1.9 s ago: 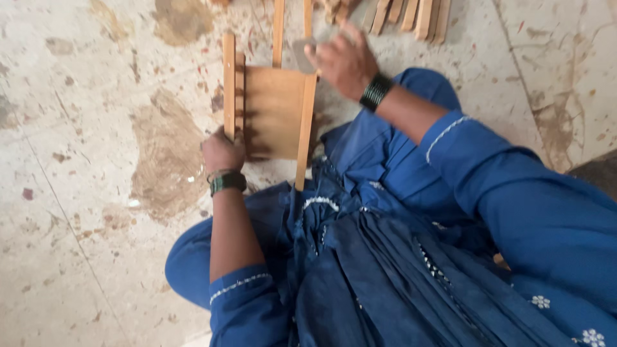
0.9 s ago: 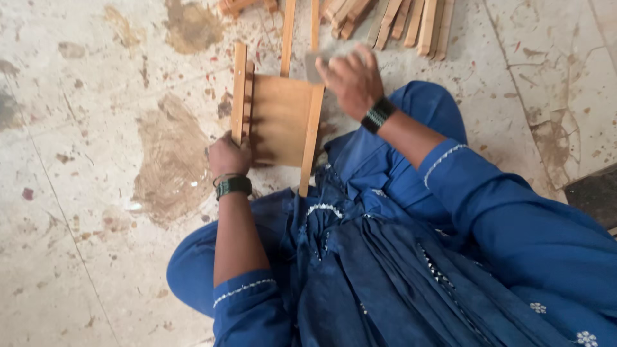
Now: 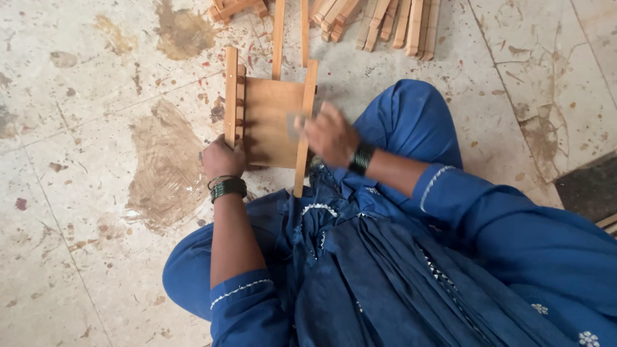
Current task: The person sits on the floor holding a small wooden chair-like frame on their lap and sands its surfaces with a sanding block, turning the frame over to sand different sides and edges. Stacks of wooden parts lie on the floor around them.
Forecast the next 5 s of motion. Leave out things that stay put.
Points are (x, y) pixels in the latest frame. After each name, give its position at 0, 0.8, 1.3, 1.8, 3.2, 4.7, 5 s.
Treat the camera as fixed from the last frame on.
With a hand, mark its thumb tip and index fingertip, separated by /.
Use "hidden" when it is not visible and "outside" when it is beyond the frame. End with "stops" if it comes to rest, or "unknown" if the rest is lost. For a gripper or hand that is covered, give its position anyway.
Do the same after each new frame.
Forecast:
small gray and yellow sanding pad: (298, 126) (296, 195) (310, 92) (295, 75) hidden (330, 88) (333, 82)
right hand: (310, 137)/(297, 122) (310, 184)/(295, 178) (327, 106)/(308, 97) (322, 76)/(300, 69) (315, 78)/(317, 78) (335, 84)/(338, 84) (334, 77)/(333, 79)

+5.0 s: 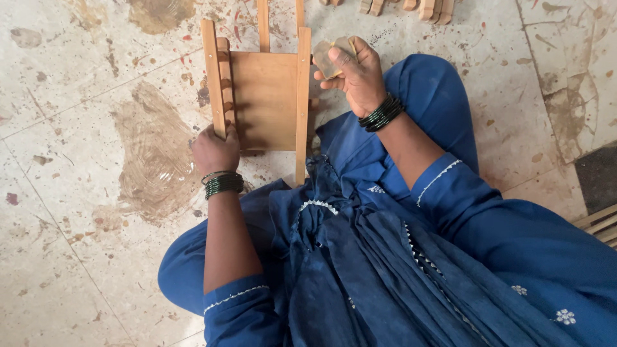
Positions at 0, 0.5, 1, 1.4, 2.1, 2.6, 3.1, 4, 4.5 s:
small wooden frame with slatted rails: (259, 100) (260, 100) (266, 100) (263, 99) (265, 98) (269, 98) (275, 100) (282, 102) (256, 102)
small gray and yellow sanding pad: (333, 57) (334, 44) (305, 30) (307, 26) (317, 51) (313, 30) (309, 39) (302, 58) hidden
left hand: (231, 124)/(223, 132) (231, 125)/(224, 133) (234, 122)/(225, 123) (233, 122)/(224, 124) (233, 122)/(227, 122) (237, 121)/(228, 120) (236, 117)/(229, 121) (255, 138)/(262, 132) (187, 110)/(211, 77)
right hand: (334, 51)/(333, 52) (334, 53)/(331, 44) (319, 43)/(296, 23) (319, 50)/(302, 32) (330, 68)/(314, 54) (335, 43)/(312, 15) (335, 87)/(327, 56) (315, 74)/(288, 52) (248, 166)/(222, 156)

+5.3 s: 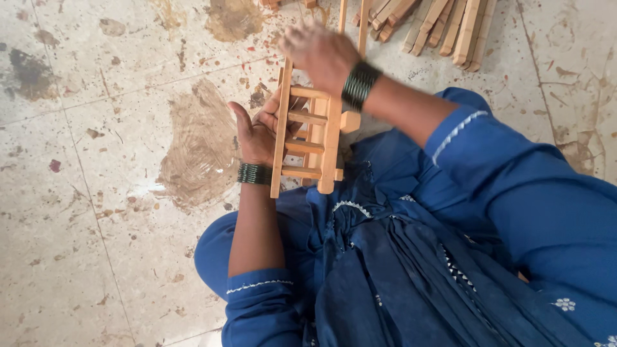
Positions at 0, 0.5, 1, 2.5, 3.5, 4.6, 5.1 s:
small wooden frame with slatted rails: (308, 123) (308, 120) (322, 112) (326, 125) (323, 127) (312, 122) (313, 123)
small gray and yellow sanding pad: hidden hidden hidden hidden (340, 133) (330, 169) (355, 123)
left hand: (228, 107)/(289, 90) (243, 98)/(289, 85) (287, 106)/(296, 84) (309, 115)/(295, 84) (303, 113)/(292, 85) (291, 109)/(287, 88) (290, 110)/(282, 83)
right hand: (305, 51)/(285, 38) (299, 108)/(284, 86) (294, 194)/(276, 180) (370, 75)/(358, 78) (346, 148)/(341, 140) (338, 173)/(325, 167) (360, 126)/(350, 121)

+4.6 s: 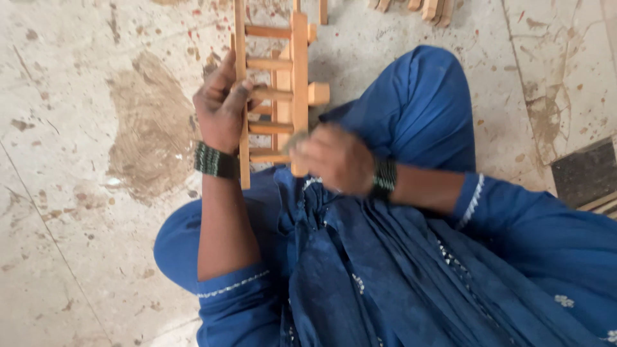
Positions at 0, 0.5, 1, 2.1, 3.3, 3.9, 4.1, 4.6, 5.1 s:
small wooden frame with slatted rails: (275, 94) (275, 95) (274, 96) (277, 92) (275, 83) (285, 69) (283, 74) (285, 78) (280, 72)
small gray and yellow sanding pad: (296, 145) (320, 92) (314, 87) (276, 150) (357, 140) (384, 107) (354, 131) (330, 149) hidden
left hand: (249, 81)/(242, 57) (247, 82)/(235, 51) (246, 86)/(239, 59) (247, 78)/(249, 55) (248, 77)/(232, 66) (264, 60)/(245, 43) (262, 70)/(255, 64) (262, 84)/(244, 77) (253, 69)/(241, 71)
right hand: (305, 149)/(290, 144) (326, 95)/(314, 90) (327, 89)/(316, 84) (288, 148)/(278, 145) (366, 137)/(359, 131) (396, 106)/(388, 101) (365, 128)/(355, 124) (336, 150)/(334, 143) (299, 144)/(300, 141)

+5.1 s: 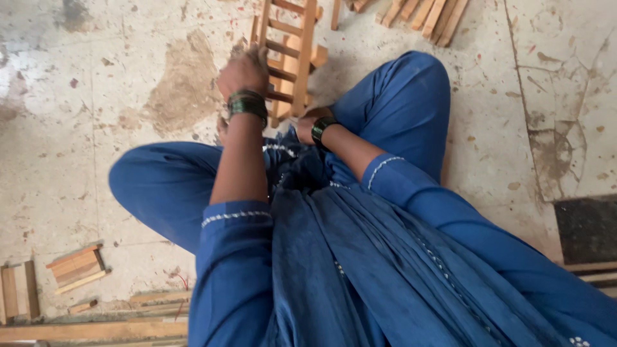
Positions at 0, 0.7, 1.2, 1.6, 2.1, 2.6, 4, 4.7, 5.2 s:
small wooden frame with slatted rails: (286, 56) (275, 60) (232, 52) (222, 46) (265, 57) (257, 64) (252, 66) (267, 77) (264, 79)
small gray and yellow sanding pad: hidden hidden hidden hidden hidden hidden hidden (254, 105) (257, 49)
dark flat blade tool: hidden hidden (280, 106) (283, 106) (508, 82) hidden hidden hidden hidden
left hand: (262, 46)/(257, 50) (247, 82)/(251, 71) (196, 85)/(200, 68) (194, 82)/(193, 64) (234, 87)/(239, 72) (225, 92)/(229, 77) (228, 73)/(241, 65) (239, 68)/(251, 60) (238, 62)/(253, 57)
right hand: (302, 134)/(306, 133) (326, 126)/(327, 126) (284, 121)/(282, 121) (292, 118)/(291, 119) (505, 77)/(513, 82) (360, 59)/(345, 57) (250, 82)/(243, 77) (260, 101)/(252, 98) (266, 60)/(254, 52)

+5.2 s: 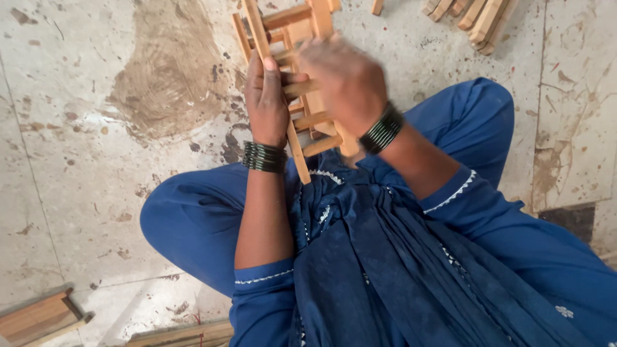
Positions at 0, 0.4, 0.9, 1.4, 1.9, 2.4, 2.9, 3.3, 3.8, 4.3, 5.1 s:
small wooden frame with slatted rails: (299, 82) (300, 80) (307, 84) (304, 86) (278, 76) (278, 78) (279, 79) (279, 79) (280, 80) (277, 76) (269, 84)
small gray and yellow sanding pad: (305, 50) (309, 54) (328, 114) (304, 145) (333, 122) (314, 132) (319, 127) (322, 135) (317, 94) (364, 84) (322, 129)
left hand: (269, 59)/(281, 46) (272, 59)/(280, 41) (267, 60)/(271, 39) (267, 61)/(265, 37) (229, 72)/(222, 53) (228, 73)/(224, 57) (228, 72)/(225, 56) (229, 72)/(228, 57) (234, 64)/(230, 43) (228, 63)/(222, 41) (221, 62)/(218, 44)
right hand: (315, 67)/(299, 53) (323, 73)/(308, 58) (336, 125)/(316, 119) (309, 158)/(300, 149) (340, 135)/(335, 133) (322, 145)/(312, 135) (326, 144)/(316, 133) (331, 148)/(321, 143) (322, 110)/(314, 97) (389, 94)/(374, 83) (330, 129)/(319, 119)

